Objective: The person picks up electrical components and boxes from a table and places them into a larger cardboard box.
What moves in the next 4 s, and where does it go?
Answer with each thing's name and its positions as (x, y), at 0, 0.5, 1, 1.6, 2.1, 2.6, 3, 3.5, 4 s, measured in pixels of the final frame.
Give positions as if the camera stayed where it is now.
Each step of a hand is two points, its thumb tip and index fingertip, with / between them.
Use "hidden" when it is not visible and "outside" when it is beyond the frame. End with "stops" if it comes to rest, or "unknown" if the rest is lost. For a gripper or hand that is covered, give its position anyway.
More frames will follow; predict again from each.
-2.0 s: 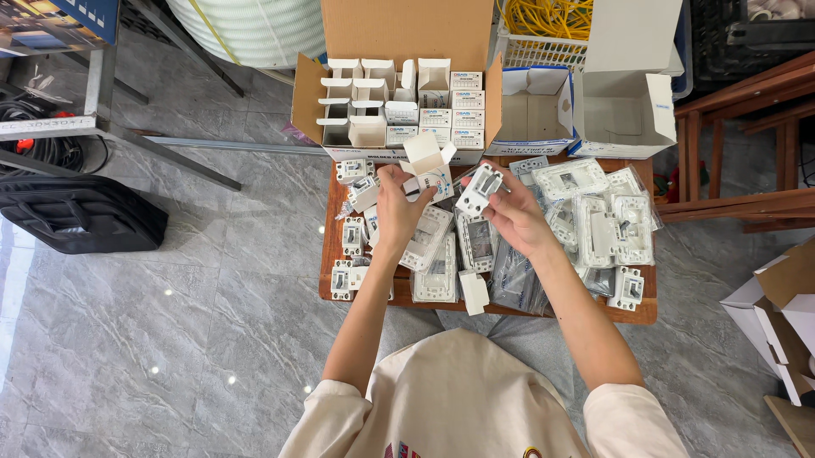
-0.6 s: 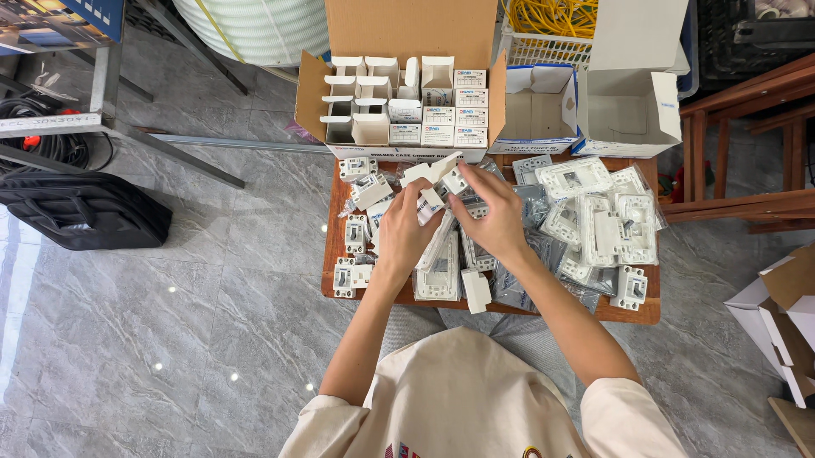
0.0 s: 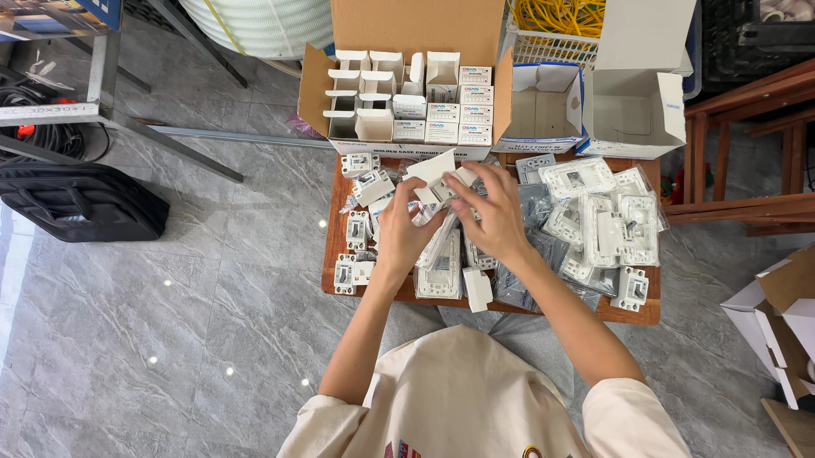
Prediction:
small white product box with blue print: (430, 195) (321, 186) (317, 185) (322, 181) (368, 179) (406, 188) (416, 195) (416, 195) (431, 192)
white mini circuit breaker: (451, 184) (334, 176) (330, 176) (337, 170) (386, 170) (424, 179) hidden hidden hidden
tiny clear bag of screws: hidden hidden (375, 219) (397, 191) (436, 185) (445, 179) (427, 191) hidden hidden
left hand: (443, 213)/(421, 185) (341, 203)/(298, 191) (340, 201)/(297, 191) (348, 198)/(306, 188) (388, 200)/(349, 181) (416, 207)/(387, 180) (430, 213)/(409, 184) (431, 210)/(407, 184) (433, 206)/(409, 165)
right hand: (454, 199)/(444, 179) (386, 220)/(388, 215) (367, 226)/(371, 220) (395, 192)/(394, 192) (437, 183)/(439, 170) (452, 185)/(453, 166) (433, 186)/(427, 183) (424, 202)/(418, 184) (450, 190)/(455, 165)

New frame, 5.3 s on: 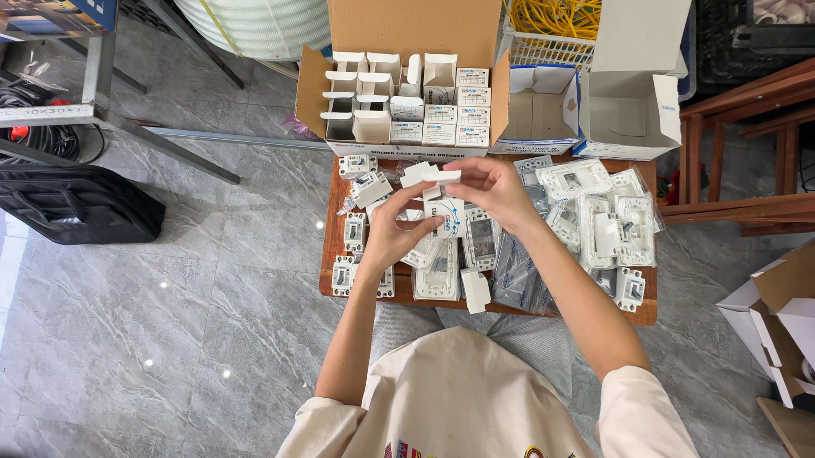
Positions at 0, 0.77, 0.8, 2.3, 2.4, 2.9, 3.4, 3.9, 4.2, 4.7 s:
small white product box with blue print: (442, 210) (443, 210) (443, 210) (436, 201) (436, 184) (443, 79) (442, 81) (437, 80) (443, 67) (442, 80)
left hand: (444, 220)/(433, 182) (438, 216)/(427, 177) (439, 217)/(428, 177) (438, 216)/(426, 175) (434, 208)/(403, 157) (413, 208)/(407, 188) (407, 211)/(405, 196) stops
right hand: (444, 193)/(445, 169) (448, 187)/(446, 174) (448, 187)/(446, 175) (445, 203)/(441, 195) (444, 183)/(440, 176) (447, 83)/(441, 60) (446, 85)/(436, 61) (445, 91)/(432, 70) (460, 61)/(451, 35) (450, 75)/(439, 52)

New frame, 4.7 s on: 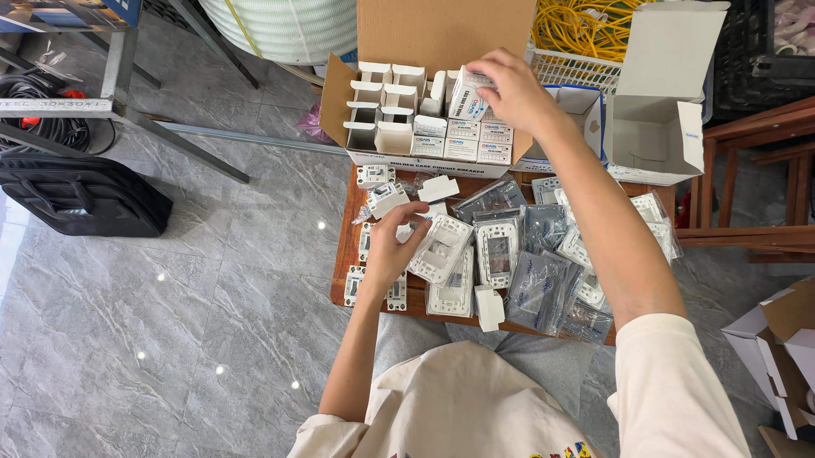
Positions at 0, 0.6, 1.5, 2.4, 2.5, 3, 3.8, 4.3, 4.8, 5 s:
small white product box with blue print: (470, 95) (469, 98) (468, 103) (468, 112) stops
small white product box with blue print: hidden hidden (464, 76) (493, 85) (489, 107) (458, 187) (474, 203) (465, 206) (455, 190) (457, 196)
left hand: (427, 223)/(427, 208) (441, 100)/(448, 82) (444, 68)/(449, 66) (470, 66)/(486, 61) (462, 91)/(471, 84) (459, 194)/(435, 166) (443, 203)/(446, 172) (463, 222)/(444, 172) (433, 214)/(409, 174) (413, 214)/(402, 191)
right hand: (478, 91)/(468, 68) (479, 101)/(469, 69) (473, 116)/(463, 97) (498, 98)/(513, 69) (489, 116)/(500, 96) (473, 188)/(466, 176) (491, 201)/(476, 186) (455, 229)/(466, 190) (458, 207)/(467, 190) (459, 206)/(468, 193)

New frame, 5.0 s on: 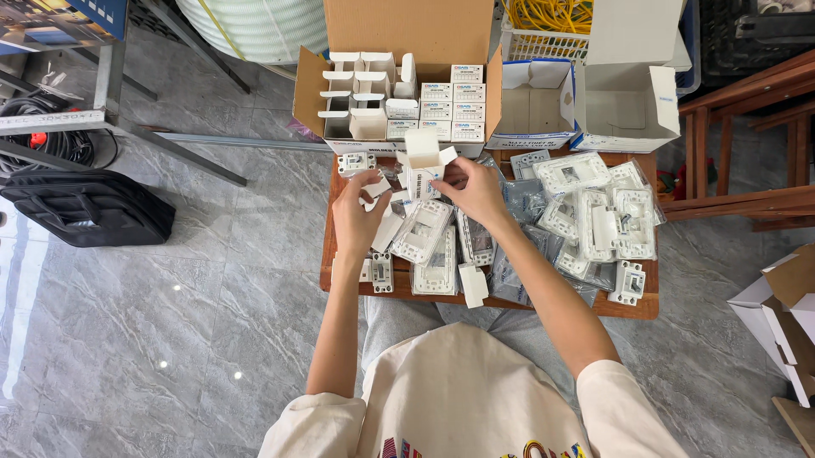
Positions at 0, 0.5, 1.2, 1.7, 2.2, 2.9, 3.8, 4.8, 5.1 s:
small white product box with blue print: (424, 170) (411, 161) (411, 161) (411, 161) (411, 161) (411, 161) (413, 166) (410, 186) (401, 191)
white mini circuit breaker: (474, 285) (474, 285) (469, 233) (424, 199) (429, 210) (417, 205) (456, 183) (443, 178) (443, 186)
left hand: (388, 194)/(376, 172) (395, 206)/(388, 192) (393, 212)/(399, 208) (425, 219)/(403, 184) (440, 213)/(419, 186) (402, 205)/(394, 188) (419, 193)/(386, 174) (419, 217)/(406, 185) (406, 207)/(396, 178)
right hand: (433, 184)/(442, 171) (444, 244)/(467, 229) (469, 249)/(469, 206) (425, 240)/(453, 179) (430, 226)/(439, 195) (421, 224)/(426, 195) (462, 198)/(470, 178) (463, 187)/(464, 158) (464, 196)/(462, 167)

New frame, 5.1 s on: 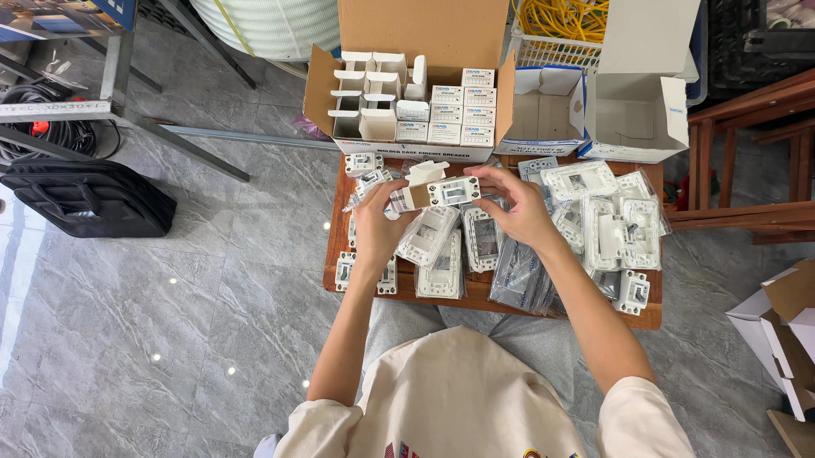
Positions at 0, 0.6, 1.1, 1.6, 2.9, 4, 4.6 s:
small white product box with blue print: (413, 195) (423, 198) (426, 188) (337, 174) (371, 194) (409, 201) (413, 206)
white mini circuit breaker: (455, 191) (450, 195) (435, 194) (351, 178) (386, 196) (419, 205) hidden
tiny clear bag of screws: hidden hidden hidden (416, 197) (429, 176) (436, 196) hidden
left hand: (415, 211)/(406, 182) (431, 217)/(425, 187) (443, 219)/(423, 188) (360, 197)/(331, 182) (397, 217)/(367, 195) (417, 225)/(398, 199) (428, 228)/(410, 203)
right hand: (475, 202)/(475, 173) (462, 207)/(450, 185) (444, 212)/(438, 188) (422, 195)/(420, 188) (436, 176)/(433, 167) (443, 198)/(439, 190) (420, 212)/(415, 206)

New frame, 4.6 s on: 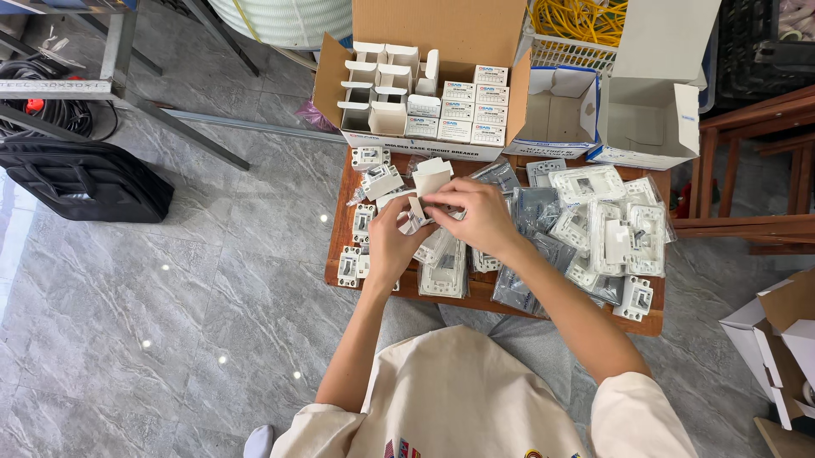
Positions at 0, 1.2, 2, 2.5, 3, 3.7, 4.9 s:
small white product box with blue print: (423, 202) (427, 200) (440, 215) (439, 217) (440, 219) (443, 182) (466, 65)
left hand: (436, 225)/(419, 198) (442, 225)/(430, 193) (450, 236)/(448, 206) (440, 230)/(424, 196) (441, 230)/(429, 196) (439, 220)/(411, 168) (420, 214)/(419, 193)
right hand: (430, 208)/(425, 202) (440, 210)/(439, 185) (458, 175)/(449, 169) (448, 199)/(443, 182) (453, 204)/(446, 189) (457, 178)/(456, 174) (473, 78)/(467, 50)

